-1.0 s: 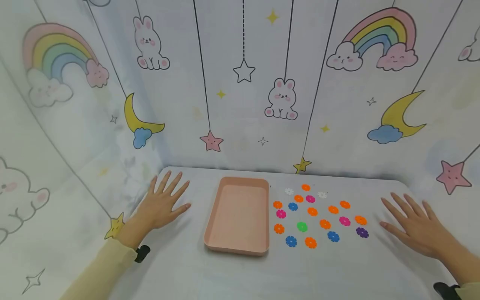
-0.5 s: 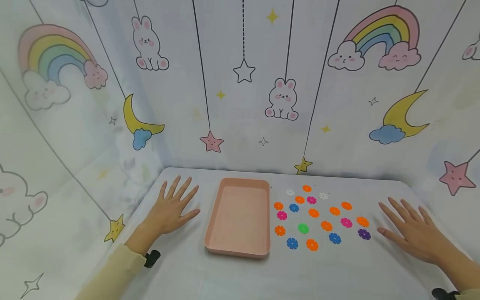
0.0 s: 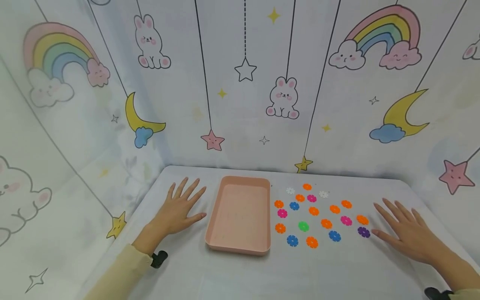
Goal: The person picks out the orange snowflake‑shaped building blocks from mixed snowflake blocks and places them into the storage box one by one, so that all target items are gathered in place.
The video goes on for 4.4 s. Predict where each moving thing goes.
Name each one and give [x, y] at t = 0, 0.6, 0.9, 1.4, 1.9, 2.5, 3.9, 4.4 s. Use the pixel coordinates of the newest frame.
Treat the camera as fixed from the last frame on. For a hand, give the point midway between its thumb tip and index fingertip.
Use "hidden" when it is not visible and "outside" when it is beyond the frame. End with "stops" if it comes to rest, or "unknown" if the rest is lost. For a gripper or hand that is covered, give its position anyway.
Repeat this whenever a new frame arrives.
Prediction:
orange snowflake block: [362, 220] [362, 220] [362, 220] [362, 220] [362, 220] [362, 220] [360, 218] [343, 210]
left hand: [206, 202] [211, 200] [213, 199] [215, 196] [214, 196] [216, 198] [218, 202] [218, 202]
right hand: [376, 219] [369, 216] [369, 215] [370, 216] [369, 218] [368, 220] [366, 218] [348, 211]

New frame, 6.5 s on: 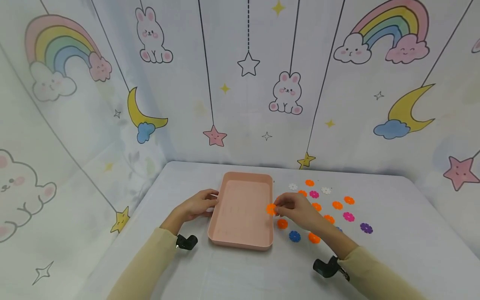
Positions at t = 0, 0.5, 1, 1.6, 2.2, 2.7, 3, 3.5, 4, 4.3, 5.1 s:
orange snowflake block: [271, 209] [251, 214] [229, 223] [225, 223] [225, 226] stops
right hand: [276, 209] [255, 214] [232, 222] [228, 222] [227, 225] [229, 226] [237, 224] [253, 220] [285, 207] [309, 199] [352, 189]

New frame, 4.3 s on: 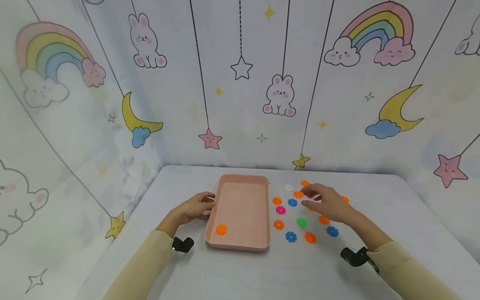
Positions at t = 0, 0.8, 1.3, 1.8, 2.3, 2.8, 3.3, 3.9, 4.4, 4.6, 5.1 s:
orange snowflake block: [346, 199] [346, 199] [346, 199] [343, 199] [343, 200] [338, 201] [327, 199] [302, 201] [285, 206] [279, 209] [259, 216]
right hand: [303, 199] [346, 188] [350, 198] [349, 201] [350, 201] [344, 202] [330, 199] [307, 201] [289, 206] [282, 209] [263, 216]

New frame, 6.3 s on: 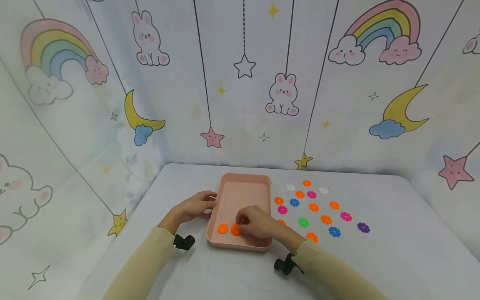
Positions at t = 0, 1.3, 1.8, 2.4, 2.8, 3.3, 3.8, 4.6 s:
right hand: [238, 229] [244, 229] [271, 224] [322, 200] [337, 198] [339, 206] stops

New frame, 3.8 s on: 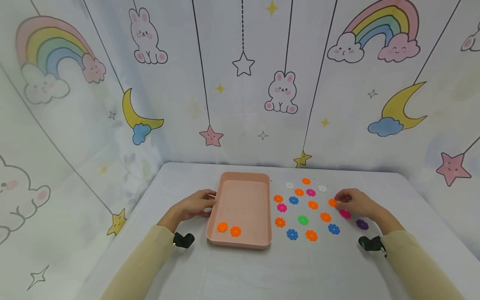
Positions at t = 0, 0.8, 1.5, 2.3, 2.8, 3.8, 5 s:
orange snowflake block: [333, 203] [335, 202] [318, 197] [285, 205] [263, 212] [249, 225] [250, 227]
right hand: [338, 204] [340, 202] [322, 196] [289, 204] [266, 212] [251, 225] [280, 208]

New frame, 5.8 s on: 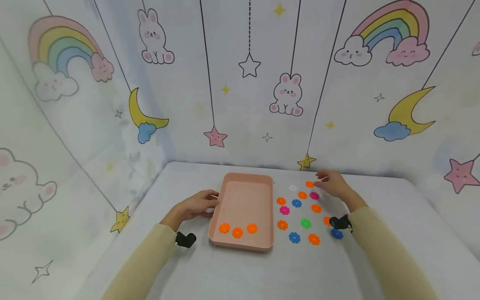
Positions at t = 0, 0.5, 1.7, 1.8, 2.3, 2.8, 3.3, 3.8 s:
orange snowflake block: [310, 184] [310, 184] [309, 181] [309, 182] [301, 189] [290, 196] [277, 202] [255, 209]
right hand: [317, 180] [314, 185] [313, 180] [312, 181] [305, 188] [294, 194] [278, 200] [258, 207]

